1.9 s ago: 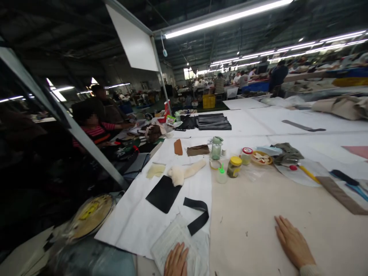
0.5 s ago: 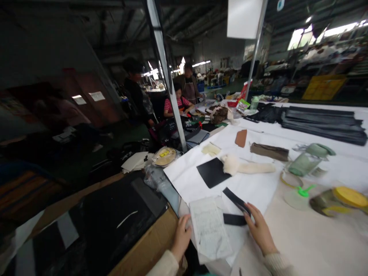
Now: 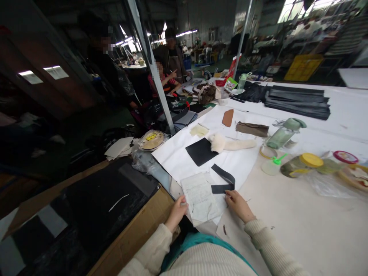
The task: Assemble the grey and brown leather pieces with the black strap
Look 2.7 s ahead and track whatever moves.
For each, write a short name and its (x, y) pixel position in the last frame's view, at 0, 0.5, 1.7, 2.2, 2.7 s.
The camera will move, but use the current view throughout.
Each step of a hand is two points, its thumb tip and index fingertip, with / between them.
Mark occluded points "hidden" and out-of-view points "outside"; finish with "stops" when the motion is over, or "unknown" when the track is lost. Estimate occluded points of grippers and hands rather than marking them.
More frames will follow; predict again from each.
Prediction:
white paper booklet: (201, 197) (205, 197) (278, 219) hidden hidden
cream fur strip: (229, 143) (229, 143) (229, 143) (229, 143) (218, 148)
left hand: (189, 204)/(187, 197) (193, 208)/(192, 201) (186, 186)/(184, 183) (192, 152)/(192, 146) (192, 148)/(193, 143)
right hand: (227, 197)/(224, 192) (214, 183)/(217, 187) (300, 223)/(298, 223) (235, 155)/(232, 142) (218, 149)/(217, 150)

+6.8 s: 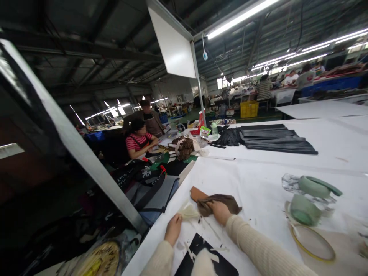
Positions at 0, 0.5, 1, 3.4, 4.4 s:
brown leather piece: (221, 204) (242, 201) (269, 242) (256, 263) (224, 185)
grey and tan leather piece: (198, 195) (235, 187) (231, 221) (215, 238) (207, 175)
pale yellow cloth: (189, 213) (153, 264) outside hidden outside
left hand: (180, 216)/(183, 219) (149, 256)/(150, 257) outside unknown
right hand: (213, 208)/(207, 206) (254, 216)/(245, 205) (259, 243)/(249, 233) (246, 270)/(234, 258) (217, 188)/(213, 184)

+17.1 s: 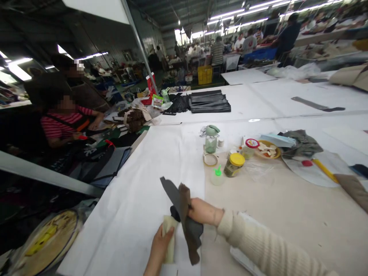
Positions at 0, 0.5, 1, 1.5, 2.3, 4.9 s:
black strap: (175, 212) (189, 192) (194, 181) stops
brown leather piece: (189, 224) (267, 123) (271, 213) (271, 213) (271, 213) (188, 154)
grey and tan leather piece: (175, 199) (292, 66) (265, 227) (265, 227) (265, 227) (175, 150)
pale yellow cloth: (169, 236) (168, 203) (174, 191) (175, 191) (174, 191) (173, 196)
green water bottle: (211, 140) (211, 140) (211, 140) (211, 140) (299, 175) hidden
left hand: (173, 226)/(171, 222) (171, 197)/(168, 196) (173, 191)/(173, 187) (172, 193)/(172, 187) (174, 192)/(173, 187) (170, 196)/(173, 189)
right hand: (188, 210)/(185, 211) (280, 102)/(262, 103) unknown

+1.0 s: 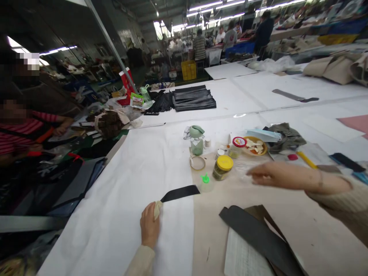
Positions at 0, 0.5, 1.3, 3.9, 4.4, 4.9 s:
black strap: (181, 192) (182, 192) (181, 192) (181, 194) (191, 191) (190, 192)
brown leather piece: (266, 222) (266, 222) (266, 222) (174, 160) (181, 196) (181, 196)
grey and tan leather piece: (259, 238) (259, 238) (259, 238) (157, 157) (165, 194) (165, 194)
green water bottle: (197, 141) (195, 143) (291, 177) hidden (251, 176) (251, 176)
small white jar: (208, 142) (208, 142) (208, 142) hidden (201, 143) (205, 153)

